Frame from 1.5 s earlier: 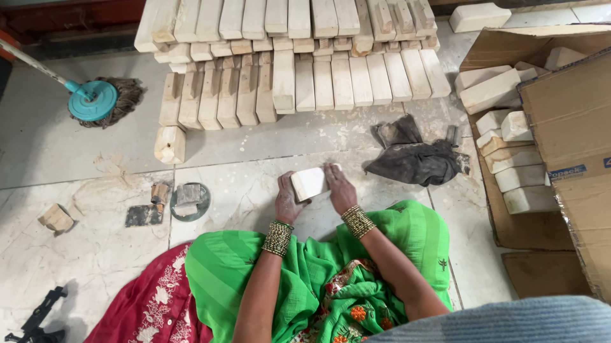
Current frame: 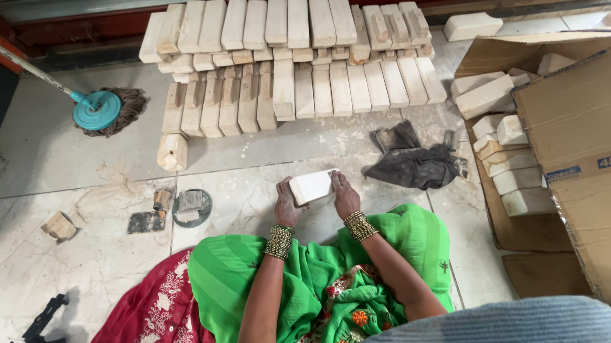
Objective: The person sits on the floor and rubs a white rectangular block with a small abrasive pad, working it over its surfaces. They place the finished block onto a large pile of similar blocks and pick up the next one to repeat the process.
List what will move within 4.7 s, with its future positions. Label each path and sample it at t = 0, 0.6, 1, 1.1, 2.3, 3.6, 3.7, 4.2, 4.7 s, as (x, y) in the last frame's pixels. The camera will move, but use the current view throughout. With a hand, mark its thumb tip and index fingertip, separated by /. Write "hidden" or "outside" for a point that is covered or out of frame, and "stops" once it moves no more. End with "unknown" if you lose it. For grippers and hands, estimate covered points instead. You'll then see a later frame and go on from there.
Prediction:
white rectangular block: (313, 186) (315, 187) (314, 186) (315, 187) (315, 188) (312, 185) (311, 186) (302, 197) (302, 196)
small grey abrasive pad: (333, 174) (320, 183) (319, 183) (308, 191) (332, 173) (330, 176) (328, 181) (322, 183) (323, 184)
left hand: (312, 206)/(292, 177) (311, 206)/(291, 178) (311, 206)/(290, 178) (311, 206)/(291, 178) (312, 204)/(298, 178) (310, 206)/(292, 168) (310, 205)/(300, 167) (304, 199)/(309, 174) (310, 203)/(310, 172)
right hand: (339, 187)/(331, 162) (334, 201)/(323, 171) (334, 197)/(320, 171) (329, 204)/(310, 177) (337, 182)/(330, 157) (340, 185)/(328, 163) (334, 189)/(325, 168) (327, 191)/(318, 171) (325, 190)/(321, 171)

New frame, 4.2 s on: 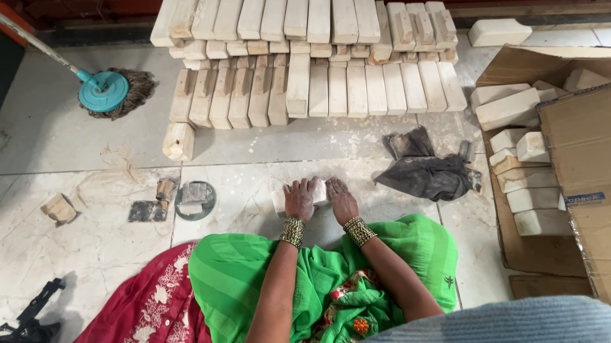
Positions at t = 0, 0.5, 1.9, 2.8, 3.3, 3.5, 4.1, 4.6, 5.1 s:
white rectangular block: (307, 195) (308, 195) (316, 188) (316, 189) (321, 192) (315, 191) (320, 192) stops
small grey abrasive pad: (329, 184) (331, 185) (304, 194) (312, 191) (306, 192) (328, 184) (337, 182) stops
left hand: (310, 197)/(316, 173) (316, 202)/(318, 171) (313, 189)/(300, 169) (319, 197)/(296, 172) (321, 197)/(305, 176) (318, 206)/(301, 177) (321, 207)/(306, 178) stops
right hand: (334, 192)/(326, 171) (332, 191)/(329, 171) (321, 209)/(307, 187) (326, 208)/(312, 187) (321, 210)/(309, 187) (337, 194)/(326, 171) (341, 189)/(332, 168) (344, 188)/(335, 167) (343, 185)/(336, 164)

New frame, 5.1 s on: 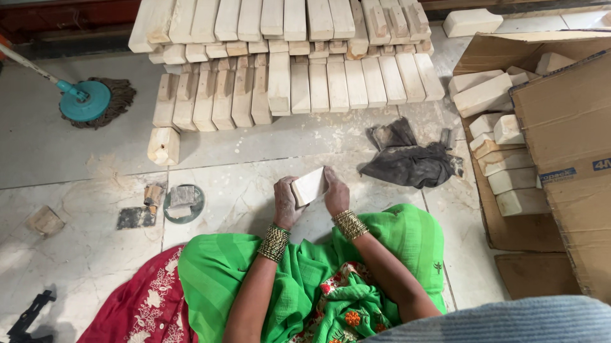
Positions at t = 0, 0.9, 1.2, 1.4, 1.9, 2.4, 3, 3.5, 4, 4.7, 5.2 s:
white rectangular block: (310, 187) (307, 180) (300, 162) (299, 158) (298, 162) (304, 175) (312, 180) (309, 178) (309, 180) (308, 177) (305, 175)
small grey abrasive pad: (327, 173) (324, 170) (345, 159) (344, 161) (338, 165) (327, 174) (306, 174) (313, 176) (318, 174) (331, 167) (321, 174)
left hand: (308, 202)/(295, 176) (308, 198)/(291, 172) (307, 179)/(293, 142) (307, 171)/(304, 135) (299, 178)/(284, 147) (301, 194)/(287, 166) (297, 184)/(298, 171) (295, 185)/(299, 176) (295, 188)/(301, 179) (298, 191)/(298, 172) (319, 206)/(295, 163)
right hand: (330, 180)/(322, 159) (331, 177)/(317, 157) (349, 168)/(344, 147) (349, 170)/(342, 148) (342, 173)/(336, 151) (332, 184)/(319, 164) (322, 185)/(308, 171) (327, 191)/(312, 171) (331, 191)/(317, 169) (337, 177)/(329, 155) (322, 179)/(320, 163)

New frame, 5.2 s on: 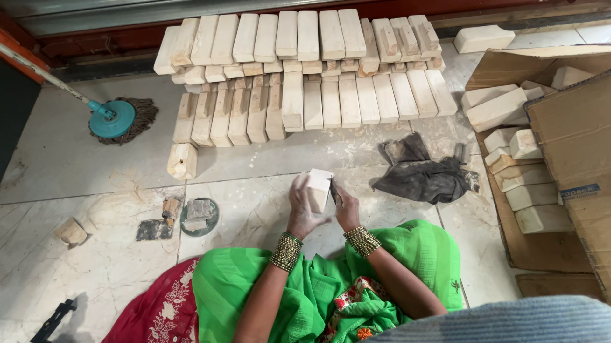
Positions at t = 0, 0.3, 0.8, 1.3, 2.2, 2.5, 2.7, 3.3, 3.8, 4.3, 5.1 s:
white rectangular block: (318, 190) (321, 188) (329, 193) (321, 193) (320, 196) (314, 185) (321, 192) (326, 181) (322, 167) (307, 171) (308, 174)
small grey abrasive pad: (333, 189) (319, 189) (333, 184) (344, 190) (320, 186) (313, 196) (321, 184) (329, 173) (323, 174) (308, 180) (312, 155)
left hand: (331, 220)/(307, 178) (322, 204)/(305, 178) (325, 209)/(309, 182) (327, 207)/(305, 176) (325, 201)/(312, 183) (317, 192)/(305, 177) (321, 199)/(311, 180) (331, 193)/(316, 167) (326, 168)/(310, 152) (315, 173)/(296, 155) (325, 191)/(306, 154)
right hand: (335, 193)/(332, 178) (331, 206)/(321, 184) (341, 197)/(332, 175) (346, 191)/(337, 178) (329, 206)/(318, 184) (326, 217)/(315, 195) (328, 205)/(318, 184) (332, 192)/(324, 170) (330, 189)/(320, 165) (313, 195)/(302, 174) (320, 160)/(303, 145)

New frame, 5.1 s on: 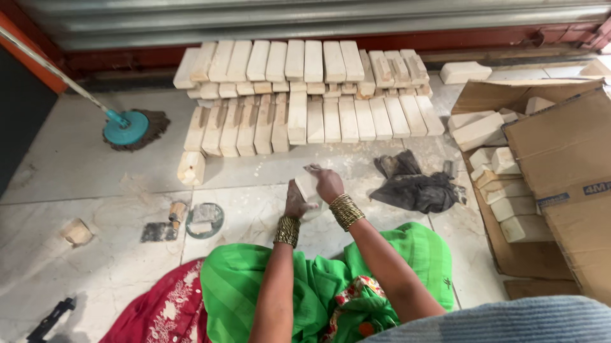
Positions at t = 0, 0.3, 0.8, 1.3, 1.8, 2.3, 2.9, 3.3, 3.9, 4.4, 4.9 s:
white rectangular block: (307, 188) (301, 192) (314, 206) (322, 208) (319, 208) (319, 208) (317, 209) (319, 209) (314, 206) (307, 203) (299, 201)
small grey abrasive pad: (312, 170) (325, 192) (329, 206) (301, 203) (346, 206) (344, 204) (345, 205) (333, 202) (340, 207) (309, 202) (334, 193)
left hand: (323, 205)/(307, 170) (320, 194)/(294, 183) (321, 226)/(308, 189) (311, 207)/(301, 193) (315, 224)/(301, 194) (316, 226)/(298, 196) (315, 227)/(297, 197) (315, 227)/(296, 198) (305, 228)/(290, 201) (320, 209)/(297, 189) (313, 207)/(282, 190)
right hand: (320, 174)/(304, 160) (331, 193)/(325, 179) (333, 208)/(327, 193) (310, 223)/(300, 198) (341, 205)/(338, 192) (347, 216)/(341, 192) (348, 210)/(344, 188) (339, 216)/(329, 190) (338, 202)/(335, 190) (325, 218)/(310, 201) (344, 207)/(335, 191)

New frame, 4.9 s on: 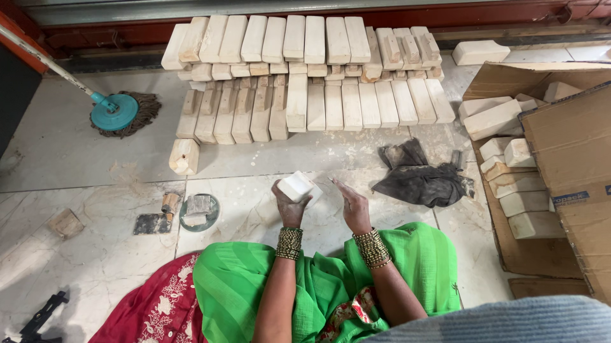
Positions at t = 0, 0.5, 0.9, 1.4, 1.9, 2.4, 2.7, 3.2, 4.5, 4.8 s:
white rectangular block: (299, 189) (291, 190) (314, 178) (317, 163) (312, 111) (310, 109) stops
small grey abrasive pad: (335, 182) (363, 166) (378, 174) (363, 187) (365, 193) (364, 202) stops
left hand: (313, 195)/(281, 178) (292, 202)/(263, 180) (322, 192)/(297, 165) (323, 187)/(294, 164) (319, 129)/(295, 114) (320, 126)/(297, 110) (321, 125)/(306, 103) (327, 121)/(289, 100) (321, 124)/(287, 110) (321, 128)/(293, 114)
right hand: (346, 196)/(336, 179) (373, 180)/(365, 161) (387, 187)/(376, 169) (371, 191)/(365, 179) (371, 199)/(366, 185) (369, 204)/(364, 191) stops

